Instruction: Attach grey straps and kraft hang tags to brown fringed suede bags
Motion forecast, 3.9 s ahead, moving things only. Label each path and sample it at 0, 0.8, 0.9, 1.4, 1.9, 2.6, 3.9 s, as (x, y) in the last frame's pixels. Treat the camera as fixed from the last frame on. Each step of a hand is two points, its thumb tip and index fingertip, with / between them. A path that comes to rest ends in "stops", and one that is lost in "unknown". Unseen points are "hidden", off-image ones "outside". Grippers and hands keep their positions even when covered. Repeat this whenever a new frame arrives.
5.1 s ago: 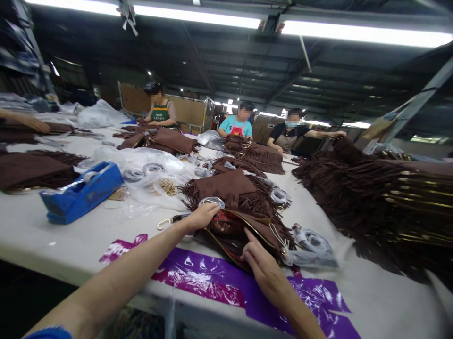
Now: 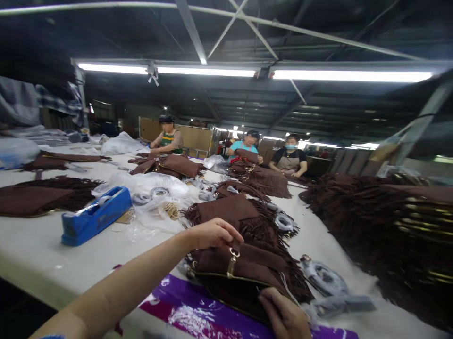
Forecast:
brown fringed suede bag: (241, 268) (246, 268) (246, 268) (242, 264) (238, 270) (231, 267) (233, 272)
left hand: (232, 244)/(241, 242) (267, 264)/(271, 268) (266, 265)/(271, 269) (271, 280)/(285, 284) (279, 272)/(280, 283) (276, 286)/(280, 288) (278, 286)/(279, 293)
right hand: (261, 298)/(261, 307) (278, 284)/(277, 298) (278, 283)/(277, 298) (276, 283)/(275, 295) (295, 323)/(286, 310) (287, 295)/(284, 291) (288, 291)/(284, 291)

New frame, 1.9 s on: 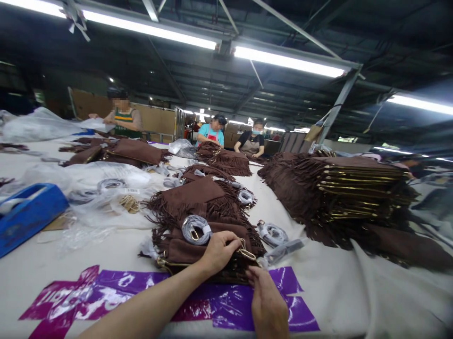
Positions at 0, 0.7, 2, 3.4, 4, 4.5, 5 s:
coiled grey strap: (196, 230) (193, 231) (195, 231) (194, 231) (212, 222) (219, 258) hidden
left hand: (240, 242)/(241, 250) (238, 255)/(241, 256) (239, 254)/(240, 260) (229, 260)/(234, 263) (192, 245)/(192, 248) (193, 234)/(189, 242) (171, 269)/(179, 270)
right hand: (253, 279)/(246, 270) (246, 260)/(244, 257) (247, 256)/(244, 256) (238, 257)/(234, 264) (218, 224)/(218, 216) (221, 246)/(212, 247) (222, 252)/(215, 241)

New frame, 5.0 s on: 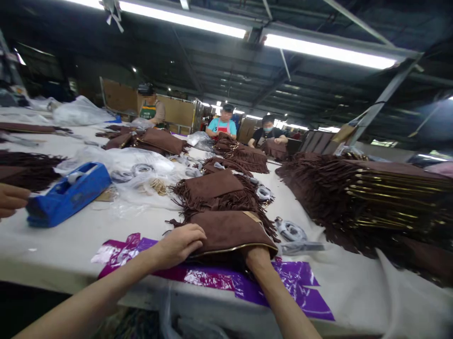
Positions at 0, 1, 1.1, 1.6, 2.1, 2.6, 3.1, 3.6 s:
left hand: (202, 242)/(208, 245) (174, 255)/(190, 244) (174, 255)/(189, 245) (223, 265)/(233, 267) (219, 246)/(229, 252) (172, 231)/(181, 236) (150, 246)/(161, 247) (166, 253)/(164, 256)
right hand: (242, 237)/(235, 226) (220, 254)/(210, 249) (220, 257)/(212, 254) (281, 250)/(270, 234) (292, 265)/(282, 258) (267, 265)/(260, 263) (158, 261)/(159, 237) (168, 249)/(164, 255)

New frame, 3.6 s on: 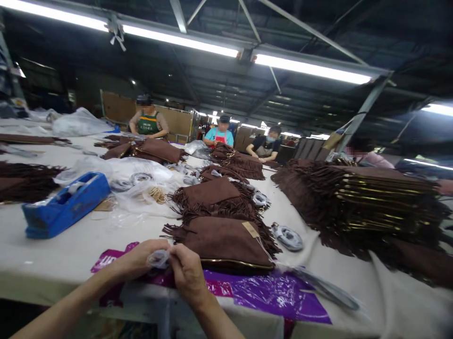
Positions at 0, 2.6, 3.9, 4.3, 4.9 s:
brown fringed suede bag: (211, 197) (223, 237) (208, 229) stops
left hand: (165, 261)/(163, 264) (218, 236)/(218, 238) unknown
right hand: (168, 256)/(164, 262) (294, 282)/(287, 280) unknown

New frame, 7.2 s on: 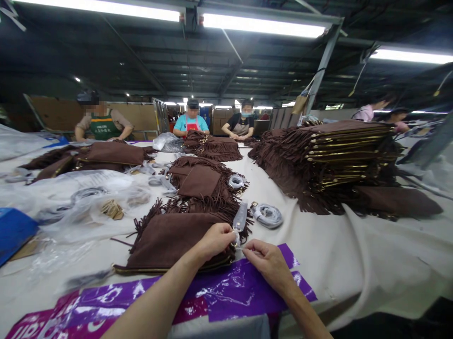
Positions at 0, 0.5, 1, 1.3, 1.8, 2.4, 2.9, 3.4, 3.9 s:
brown fringed suede bag: (177, 242) (177, 241) (175, 242) (166, 247) stops
kraft hang tag with string: hidden hidden hidden hidden hidden hidden (247, 262) (239, 246) (238, 235)
left hand: (235, 238)/(234, 240) (237, 241)/(235, 243) (226, 252)/(234, 238) (220, 232)/(224, 211) (230, 248)/(230, 247) (230, 241)/(229, 241) (219, 229)/(220, 229) (235, 254)/(244, 240) (241, 245)/(241, 232)
right hand: (245, 250)/(245, 259) (239, 250)/(239, 259) (243, 257)/(240, 257) (236, 243)/(233, 246) (233, 234)/(234, 243) (234, 234)/(236, 244) (247, 268)/(244, 259) (245, 246)/(246, 246) (255, 233)/(249, 223)

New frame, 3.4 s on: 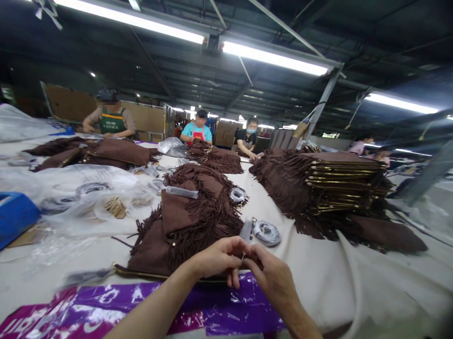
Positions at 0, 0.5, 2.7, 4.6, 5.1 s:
kraft hang tag with string: (242, 259) (241, 248) hidden hidden hidden
left hand: (240, 267)/(249, 253) (245, 258)/(244, 246) (73, 227)/(95, 250) (148, 311)/(152, 329) outside
right hand: (248, 260)/(248, 260) (259, 248)/(252, 238) (46, 281)/(34, 295) unknown

